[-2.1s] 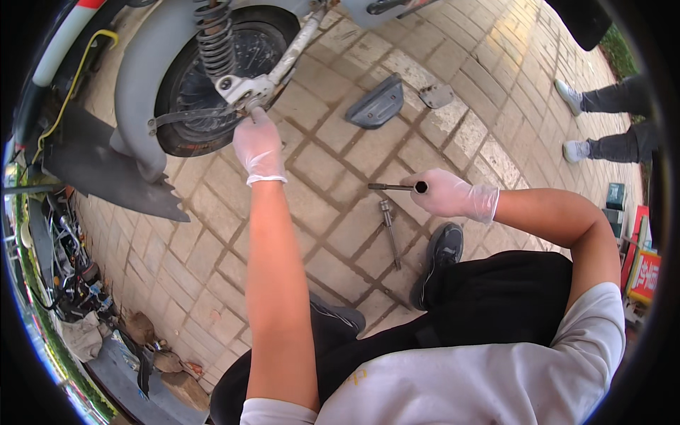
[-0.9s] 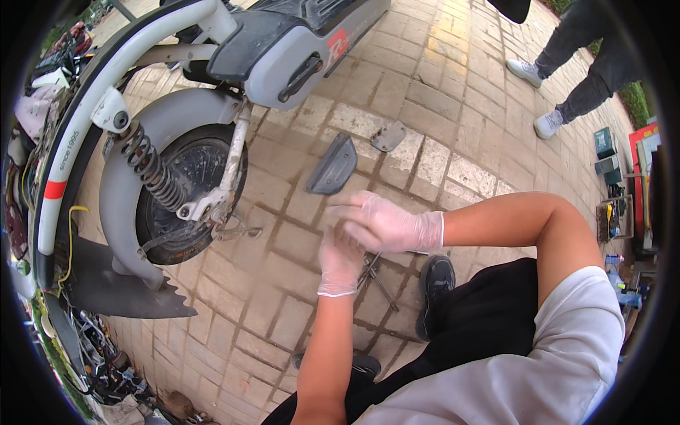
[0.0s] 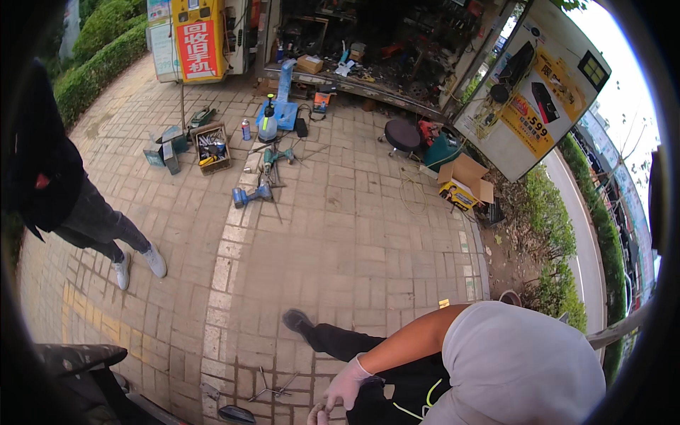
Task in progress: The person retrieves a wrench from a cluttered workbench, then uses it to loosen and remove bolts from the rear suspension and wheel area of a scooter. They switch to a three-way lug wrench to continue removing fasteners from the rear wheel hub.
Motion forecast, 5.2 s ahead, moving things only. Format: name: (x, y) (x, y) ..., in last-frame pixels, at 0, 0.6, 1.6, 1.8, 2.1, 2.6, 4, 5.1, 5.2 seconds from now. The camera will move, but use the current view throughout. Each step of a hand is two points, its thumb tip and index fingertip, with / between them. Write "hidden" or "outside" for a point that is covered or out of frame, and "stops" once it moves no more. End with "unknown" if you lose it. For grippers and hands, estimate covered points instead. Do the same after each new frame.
left hand: (319, 412)/(320, 407) (407, 246)/(396, 248) (417, 109)/(416, 108) (426, 105)/(425, 105) (428, 104)/(427, 103) (408, 121)/(406, 124) (414, 129)/(414, 132) stops
right hand: (351, 406)/(328, 413) (418, 261)/(399, 262) (418, 113)/(419, 114) (420, 110)/(420, 114) (422, 105)/(421, 112) (424, 133)/(428, 136) (424, 144)/(425, 146) stops

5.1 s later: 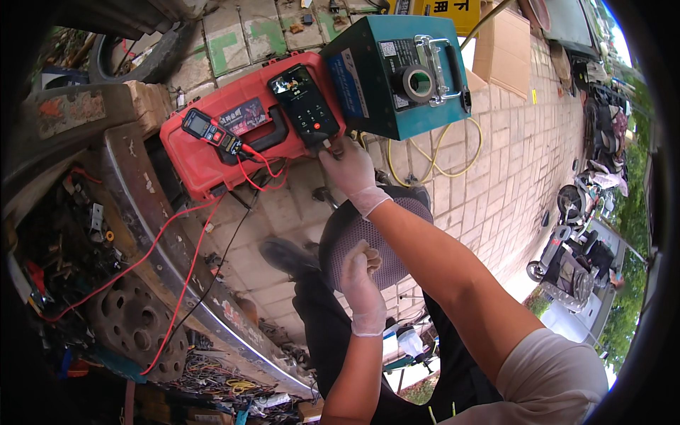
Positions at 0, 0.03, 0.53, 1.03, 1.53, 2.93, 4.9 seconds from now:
left hand: (360, 256)/(366, 244) (360, 256)/(366, 243) (363, 254)/(368, 242) (366, 251)/(370, 240) (407, 252)/(408, 248) (569, 318)/(568, 314) (553, 334)/(555, 326)
right hand: (322, 153)/(334, 148) (322, 153)/(333, 149) (322, 154)/(333, 154) (357, 189)/(361, 188) (379, 200)/(384, 174) (604, 242)/(598, 217) (533, 307)/(529, 302)

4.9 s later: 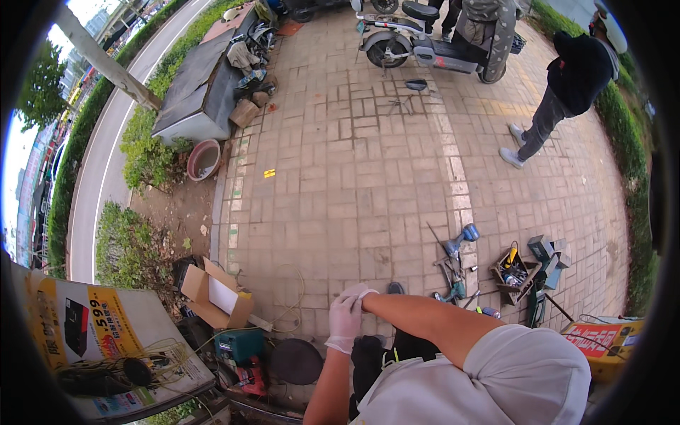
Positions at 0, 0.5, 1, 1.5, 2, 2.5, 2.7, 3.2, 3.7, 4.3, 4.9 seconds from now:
left hand: (359, 301)/(354, 294) (318, 343)/(323, 341) (284, 374)/(285, 370) (287, 404)/(288, 401) outside outside outside outside outside outside outside
right hand: (340, 306)/(341, 304) (325, 342)/(322, 339) (299, 373)/(294, 369) (316, 404)/(314, 401) (315, 415)/(313, 411) (268, 424)/(265, 421) (267, 424)/(262, 419) (268, 423)/(260, 421) (265, 422)/(260, 421) (268, 424)/(259, 421) outside

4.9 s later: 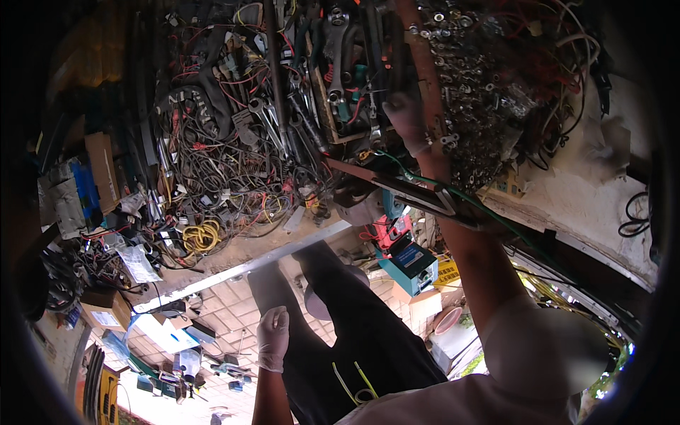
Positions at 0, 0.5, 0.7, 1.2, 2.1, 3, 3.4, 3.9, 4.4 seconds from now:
large steel open-end wrench: hidden hidden hidden hidden hidden (441, 221) (405, 330) (260, 380) (310, 414)
left hand: (284, 312)/(282, 309) (291, 311)/(290, 309) (295, 309)/(293, 307) (298, 311)/(296, 309) (294, 312)/(292, 310) (310, 310)/(308, 305) (377, 330)/(371, 303) (271, 389)/(286, 384) (388, 357)/(402, 345)
right hand: (386, 107)/(391, 99) (384, 98)/(386, 91) (388, 98)/(392, 94) (395, 97)/(398, 100) (367, 70)/(370, 68) (454, 213)/(449, 215) (425, 333)/(422, 330) (307, 346)/(318, 352) (225, 318)/(240, 292)

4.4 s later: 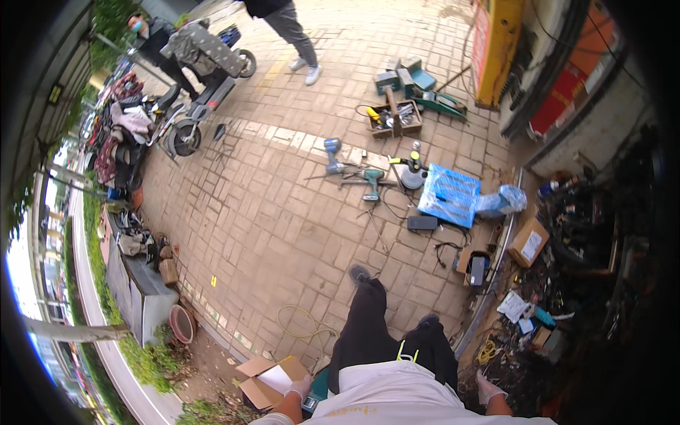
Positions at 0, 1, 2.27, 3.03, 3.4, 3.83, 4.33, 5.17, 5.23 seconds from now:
large steel open-end wrench: (312, 268) (167, 202) (174, 155) (194, 153) stops
left hand: (308, 375)/(307, 387) (173, 205)/(178, 202) (141, 128)/(143, 128) (134, 126)/(137, 126) stops
right hand: (481, 371)/(474, 378) (168, 204)/(172, 209) (171, 158)/(170, 163) (192, 158)/(194, 160) stops

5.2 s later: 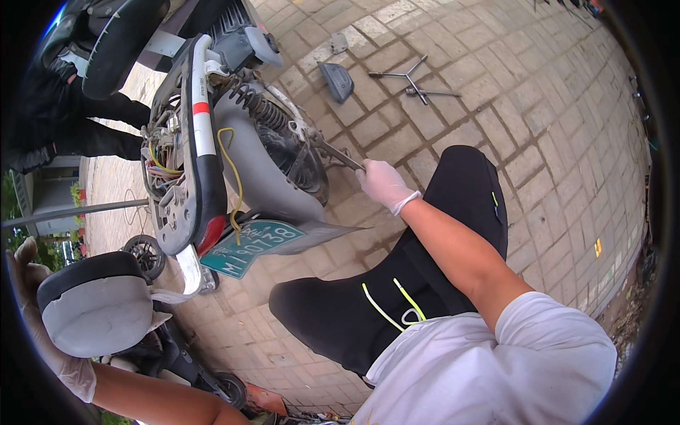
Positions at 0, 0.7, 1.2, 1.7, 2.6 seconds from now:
right hand: (357, 171)/(364, 173) (367, 166)/(376, 166) (365, 167)/(373, 168) (363, 173)/(367, 176) (351, 179)/(355, 184)

